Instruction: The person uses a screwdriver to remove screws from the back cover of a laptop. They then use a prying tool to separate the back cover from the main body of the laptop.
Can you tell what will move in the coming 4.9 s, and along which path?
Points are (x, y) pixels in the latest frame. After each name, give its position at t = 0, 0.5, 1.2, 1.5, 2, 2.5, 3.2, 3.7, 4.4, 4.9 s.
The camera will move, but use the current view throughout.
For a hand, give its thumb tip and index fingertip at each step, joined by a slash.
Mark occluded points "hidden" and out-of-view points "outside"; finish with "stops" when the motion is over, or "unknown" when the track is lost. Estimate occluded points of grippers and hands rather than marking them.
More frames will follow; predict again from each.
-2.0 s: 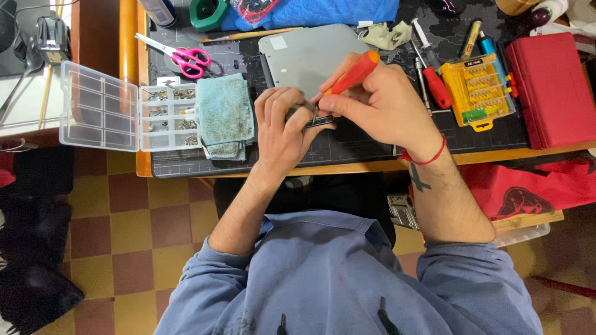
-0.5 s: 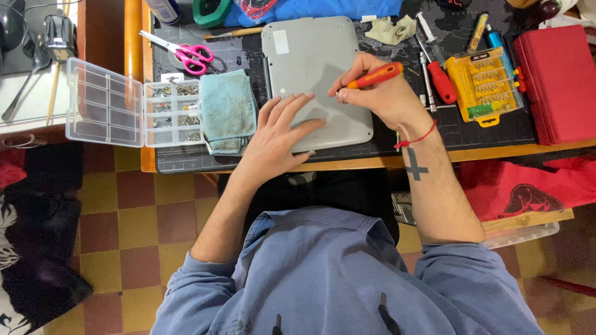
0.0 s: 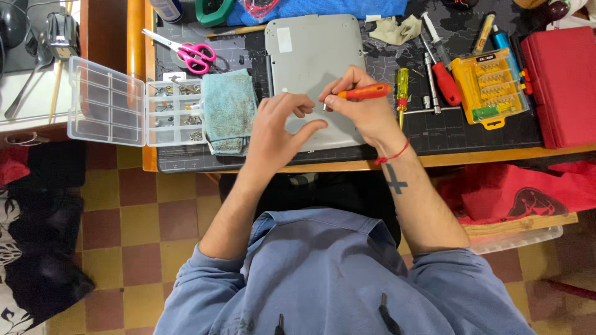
gray laptop: (316, 82) (316, 82) (316, 82) (316, 82) (317, 82) (328, 82) (326, 75) (330, 75) (337, 75) (339, 73)
red and orange precision screwdriver: (359, 94) (352, 97) (347, 103) (347, 108) (370, 107) (394, 95) (406, 90) (442, 86) (342, 109) (355, 110)
left hand: (328, 124)/(313, 107) (309, 108)/(309, 102) (313, 108)/(311, 100) (311, 112)/(305, 87) (291, 166)/(284, 103) (304, 161)/(300, 106) (283, 134)/(288, 86) (280, 135)/(287, 84) (315, 144)/(305, 88) (297, 92)/(294, 69)
right hand: (324, 100)/(337, 91) (327, 103)/(333, 93) (320, 110)/(324, 98) (329, 107)/(321, 97) (354, 104)/(350, 97) (384, 92)/(375, 85) (388, 86)/(379, 80) (431, 87)/(408, 64) (320, 117)/(318, 101) (332, 117)/(330, 102)

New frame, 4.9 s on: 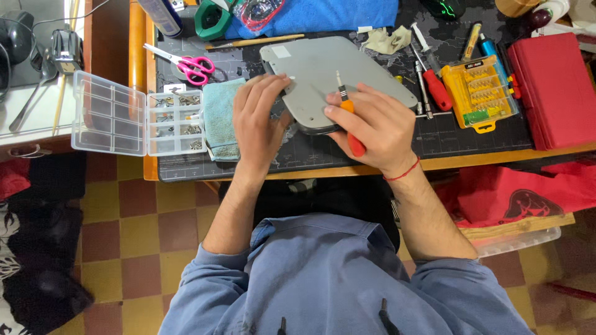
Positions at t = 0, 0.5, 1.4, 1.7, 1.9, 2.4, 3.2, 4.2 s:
gray laptop: (333, 82) (302, 87) (312, 88) (315, 88) (315, 88) (317, 92) (321, 89) (317, 94)
red and orange precision screwdriver: (349, 116) (383, 109) (416, 119) (417, 120) (418, 117) (431, 106) (403, 148) (407, 72)
left hand: (294, 100)/(291, 79) (313, 109)/(306, 90) (326, 121)/(331, 110) (333, 122)/(338, 111) (336, 120)/(342, 108) (351, 118)/(357, 111) (359, 105)/(359, 92) (354, 111)/(346, 102)
right hand: (327, 123)/(325, 109) (346, 129)/(357, 109) (405, 132)/(380, 119) (400, 130)/(385, 120) (396, 124)/(387, 117) (397, 110)/(395, 112) (375, 129)/(382, 119) (380, 82)/(375, 91)

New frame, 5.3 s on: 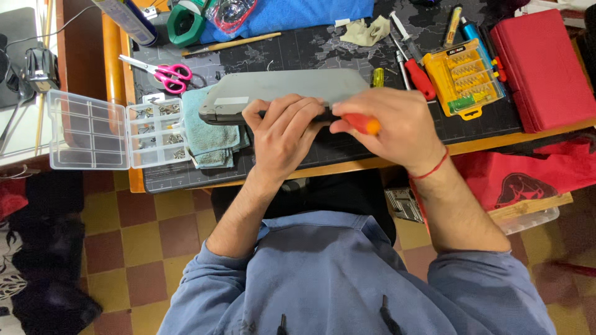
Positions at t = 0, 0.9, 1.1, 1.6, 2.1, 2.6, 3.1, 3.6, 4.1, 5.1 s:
red and orange precision screwdriver: (357, 121) (378, 127) (370, 86) (351, 139) (353, 145) (363, 134) (359, 115) (362, 114) (325, 123) (328, 107)
left hand: (324, 108)/(321, 105) (326, 116)/(300, 110) (323, 125)/(300, 118) (321, 138)/(302, 131) (316, 138)/(303, 129) (322, 129)/(304, 121) (308, 123)/(296, 114) (279, 131)/(275, 128) (290, 131)/(271, 122) (279, 127)/(236, 120)
right hand: (332, 123)/(333, 114) (343, 126)/(344, 117) (337, 97)/(337, 97) (318, 140)/(320, 131) (329, 134)/(323, 124) (332, 133)/(333, 111) (324, 122)/(327, 108) (327, 124)/(330, 112) (301, 133)/(300, 123) (307, 121)/(309, 109)

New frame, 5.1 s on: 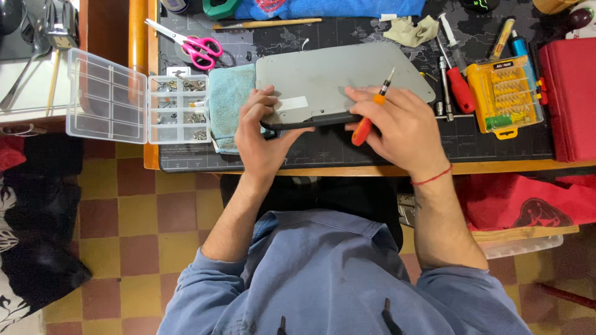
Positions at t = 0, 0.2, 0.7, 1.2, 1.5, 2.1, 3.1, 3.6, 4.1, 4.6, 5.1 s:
red and orange precision screwdriver: (372, 108) (362, 117) (341, 109) (334, 101) (320, 95) (306, 93) (332, 161) (338, 158) (319, 87) (319, 122) (314, 80)
left hand: (312, 121)/(272, 108) (315, 122)/(273, 96) (322, 127)/(283, 99) (321, 129)/(285, 99) (326, 132)/(290, 105) (325, 133)/(290, 107) (317, 135)/(290, 99) (319, 131)/(289, 97) (329, 131)/(292, 104) (315, 133)/(291, 102) (329, 133)/(291, 103)
right hand: (347, 119)/(353, 107) (337, 127)/(332, 105) (314, 111)/(312, 111) (307, 107)/(313, 116) (297, 110)/(324, 109) (287, 111)/(321, 113) (301, 157)/(302, 138) (312, 151)/(311, 131) (299, 106)/(313, 110) (298, 138)/(308, 124) (296, 104)/(310, 115)

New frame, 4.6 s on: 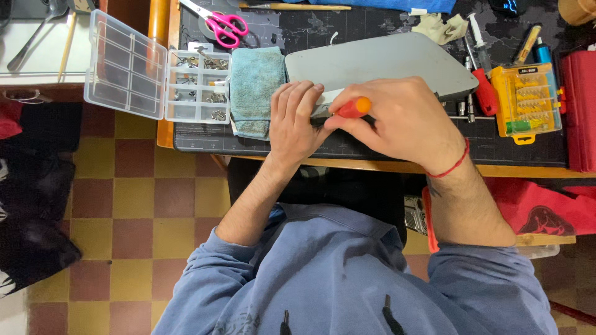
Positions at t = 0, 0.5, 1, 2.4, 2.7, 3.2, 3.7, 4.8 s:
red and orange precision screwdriver: (350, 109) (348, 66) (341, 75) (378, 113) (356, 159) (377, 134) (411, 107) (432, 95)
left hand: (340, 122)/(318, 88) (352, 123)/(318, 89) (356, 128)/(321, 96) (347, 114)/(319, 80) (343, 121)/(317, 77) (347, 108)/(310, 73) (351, 113)/(309, 72) (347, 119)/(316, 81)
right hand: (327, 124)/(337, 110) (327, 89)/(338, 102) (326, 103)/(342, 109) (342, 116)/(345, 107) (334, 140)/(332, 131) (344, 128)/(346, 112) (384, 102)/(380, 93) (384, 99)/(400, 87)

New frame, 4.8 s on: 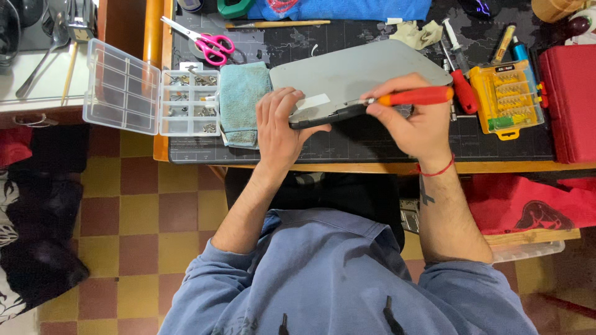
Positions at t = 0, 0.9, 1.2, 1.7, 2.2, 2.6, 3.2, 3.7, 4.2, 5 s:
gray laptop: (359, 82) (358, 81) (358, 81) (354, 84) (336, 89) (350, 89) (370, 81) (371, 80) (380, 83) (376, 90)
red and orange precision screwdriver: (405, 98) (386, 93) (381, 112) (402, 99) (440, 93) (446, 114) (418, 146) (438, 141) (456, 137) (454, 139)
left hand: (331, 125)/(298, 91) (333, 126)/(298, 93) (333, 125)/(297, 91) (335, 130)/(301, 97) (366, 138)/(328, 121) (371, 134)/(358, 134) (384, 146)/(391, 117) (344, 91)/(298, 52) (356, 109)/(303, 95) (364, 121)/(318, 114)
right hand: (361, 105)/(374, 92) (351, 101)/(359, 97) (348, 107)/(352, 107) (356, 101)/(368, 94) (408, 98)/(413, 88) (414, 117)/(411, 102) (374, 140)/(385, 121) (394, 134)/(408, 120) (410, 138)/(425, 117) (409, 130)/(398, 114)

